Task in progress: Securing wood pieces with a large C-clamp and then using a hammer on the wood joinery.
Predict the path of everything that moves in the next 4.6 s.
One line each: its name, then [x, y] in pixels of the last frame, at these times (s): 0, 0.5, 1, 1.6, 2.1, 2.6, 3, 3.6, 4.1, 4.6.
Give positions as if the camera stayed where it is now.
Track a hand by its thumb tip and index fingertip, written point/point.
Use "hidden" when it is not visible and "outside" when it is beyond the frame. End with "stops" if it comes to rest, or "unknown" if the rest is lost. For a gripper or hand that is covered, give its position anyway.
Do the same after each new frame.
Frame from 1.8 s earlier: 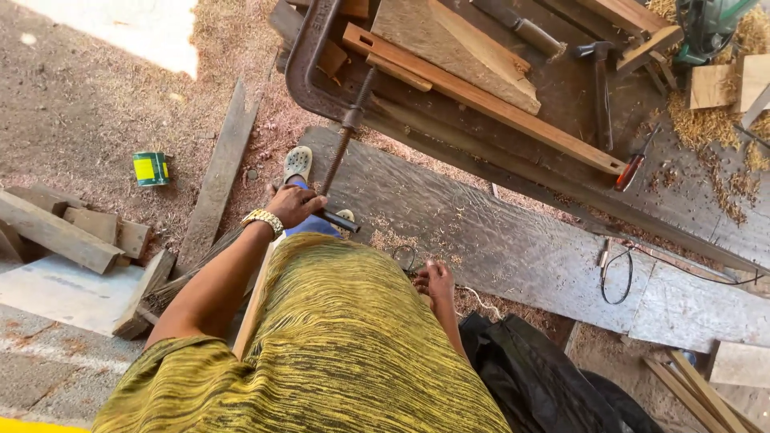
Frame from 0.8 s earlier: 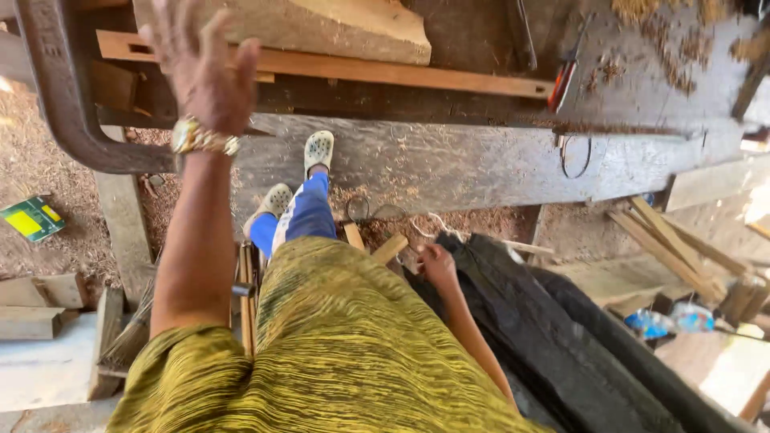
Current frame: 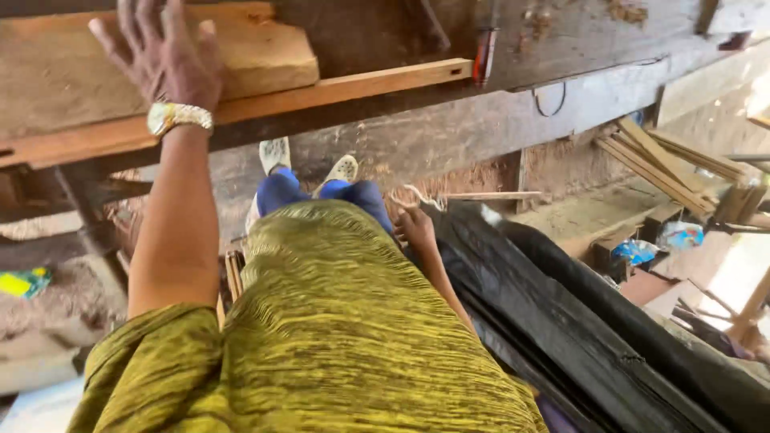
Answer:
red-handled screwdriver: [486, 48] [486, 48] [486, 48] [494, 72] stops
left hand: [204, 28]/outside [205, 60]/[207, 57] [430, 176]/[423, 176] [421, 194]/[414, 192] [426, 210]/[417, 206] [487, 188]/[479, 188] [462, 199]/[453, 199] [455, 208]/[450, 205] [456, 198]/[449, 196] [464, 186]/[456, 186]
right hand: [403, 215]/[400, 221] [473, 130]/[471, 121] [501, 56]/[503, 69] [488, 61]/[493, 62] [458, 105]/[451, 66] [435, 93]/[417, 69] [429, 93]/[411, 71] [426, 93]/[410, 68] [424, 95]/[412, 70] [446, 37]/[445, 18]

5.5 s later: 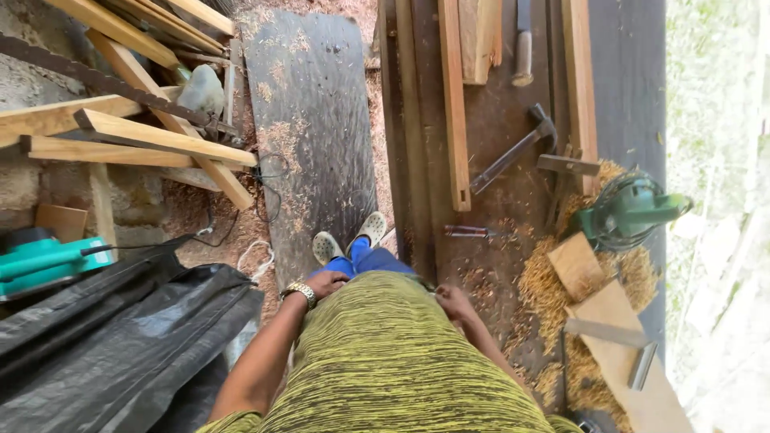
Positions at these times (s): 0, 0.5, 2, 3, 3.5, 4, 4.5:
claw hammer: [517, 149] [517, 149] [517, 149] [527, 166] [524, 167] [525, 164] [574, 168]
wooden-handled chisel: [523, 42] [523, 42] [523, 42] [523, 42] [562, 8] [538, 30] [509, 56]
red-handled screwdriver: [472, 232] [472, 232] [417, 173] [501, 100] stops
left hand: [347, 284]/[352, 279] [326, 281]/[327, 277] [441, 166]/[432, 172] [533, 65]/[550, 53] [575, 34]/[590, 18] unknown
right hand: [435, 294]/[435, 293] [440, 289]/[437, 294] [506, 193]/[499, 192] [516, 188]/[521, 197] [514, 190]/[521, 196] [514, 189]/[517, 196] [539, 189]/[542, 196]

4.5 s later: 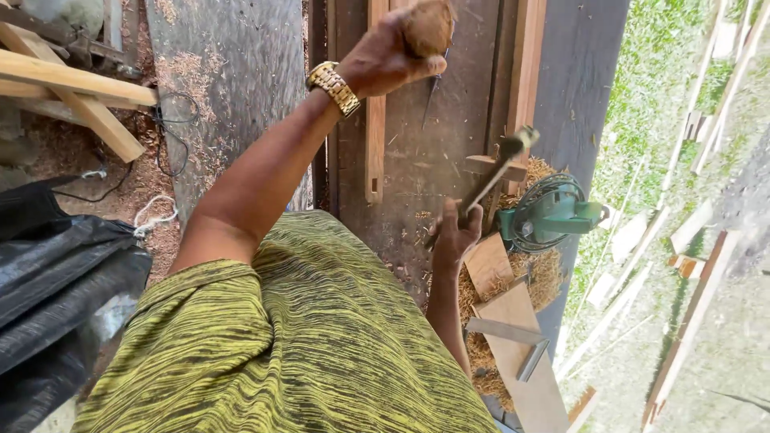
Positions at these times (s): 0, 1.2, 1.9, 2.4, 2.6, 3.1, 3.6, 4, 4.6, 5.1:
claw hammer: [493, 178] [453, 193] [461, 133] [420, 40] [410, 43] [419, 56] [436, 82] [450, 84] [415, 80] [436, 91]
wooden-handled chisel: [423, 34] [424, 22] [413, 21] [409, 34] [398, 35] [404, 42] [404, 26] [396, 48] [400, 58] [406, 60]
left hand: [444, 60]/[441, 28] [443, 53]/[432, 40] [431, 51]/[422, 41] [420, 53]/[419, 37] [420, 51]/[421, 30] [421, 55]/[423, 31] [426, 62]/[425, 30] [421, 72]/[413, 56] [423, 75]/[425, 57] [420, 82]/[417, 54]
right hand: [451, 200]/[454, 207] [424, 211]/[435, 215] [440, 181]/[466, 159] [432, 120]/[463, 69] [421, 121]/[442, 63] [424, 133]/[446, 78] [430, 156]/[462, 110] [437, 159]/[480, 116] [419, 152]/[443, 101] [430, 164]/[463, 118]

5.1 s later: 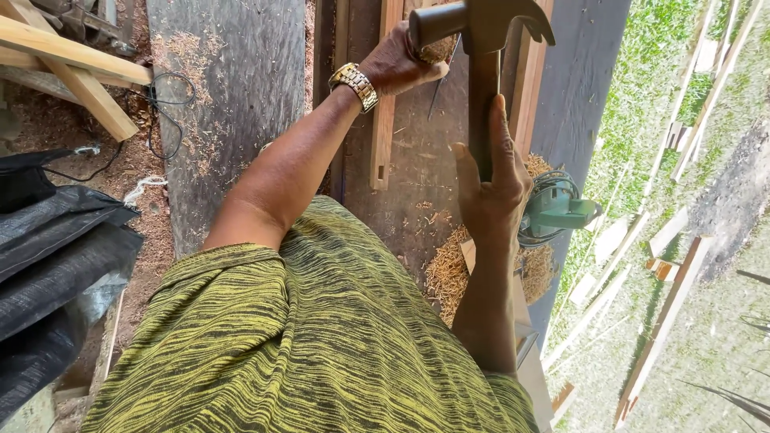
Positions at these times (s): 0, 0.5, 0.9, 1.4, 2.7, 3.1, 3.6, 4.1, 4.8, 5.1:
claw hammer: [484, 70] [506, 82] [469, 86] [484, 104] [479, 130] [530, 144] [457, 143] [473, 161] [503, 167] [449, 156]
wooden-handled chisel: [431, 47] [422, 54] [428, 60] [428, 59] [427, 73] [427, 93] [422, 103] [430, 77] [420, 107] [415, 118]
left hand: [445, 69]/[443, 41] [443, 81]/[436, 66] [442, 78]/[443, 58] [444, 89]/[433, 69] [442, 105]/[437, 81] [441, 118]/[439, 101] [438, 119]/[446, 91] [445, 113]/[440, 85] [438, 134]/[435, 115] [439, 135]/[440, 113]
right hand: [461, 147]/[502, 101] [471, 151]/[525, 120] [450, 152]/[485, 108] [460, 173]/[499, 134] [458, 190]/[497, 154] [483, 203]/[539, 176] [446, 201]/[477, 162] [453, 217]/[489, 184] [469, 223]/[518, 197] [443, 210]/[475, 177]

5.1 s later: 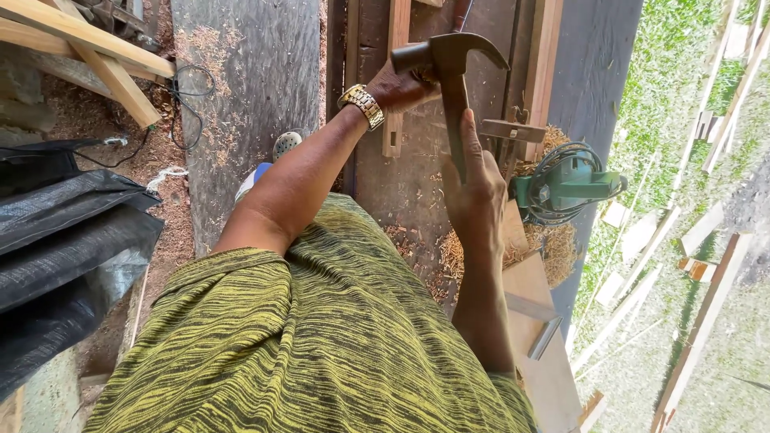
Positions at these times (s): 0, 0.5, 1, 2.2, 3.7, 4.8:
claw hammer: [455, 94] [482, 91] [543, 117] [505, 111] [484, 125] [457, 140]
left hand: [446, 91]/[447, 69] [445, 86]/[441, 68] [445, 98]/[440, 86] [445, 107]/[439, 90] [445, 107]/[440, 89] [436, 118]/[436, 85]
right hand: [451, 156]/[482, 112] [461, 161]/[500, 120] [488, 177]/[549, 147] [476, 181]/[524, 145] [464, 187]/[505, 150] [443, 198]/[473, 160]

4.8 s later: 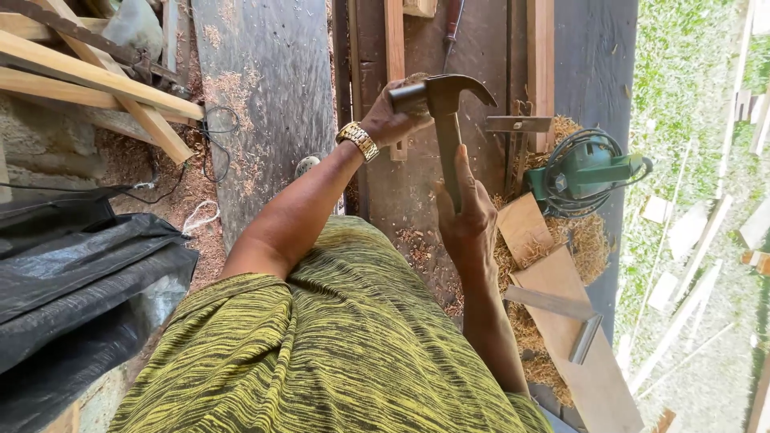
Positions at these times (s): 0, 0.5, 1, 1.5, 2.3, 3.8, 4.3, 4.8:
claw hammer: [446, 130] [515, 175] [513, 162] [503, 148] [495, 141] outside outside outside
wooden-handled chisel: [415, 94] outside outside outside outside outside [391, 4] outside
left hand: [434, 119]/[430, 88] outside outside outside outside outside [408, 5]/outside [417, 6]/outside
right hand: [442, 189]/[463, 145] [471, 197]/[490, 199] [471, 170]/[479, 186] [472, 156]/[483, 170] [463, 155]/[479, 172] [480, 15]/outside outside [450, 34]/outside

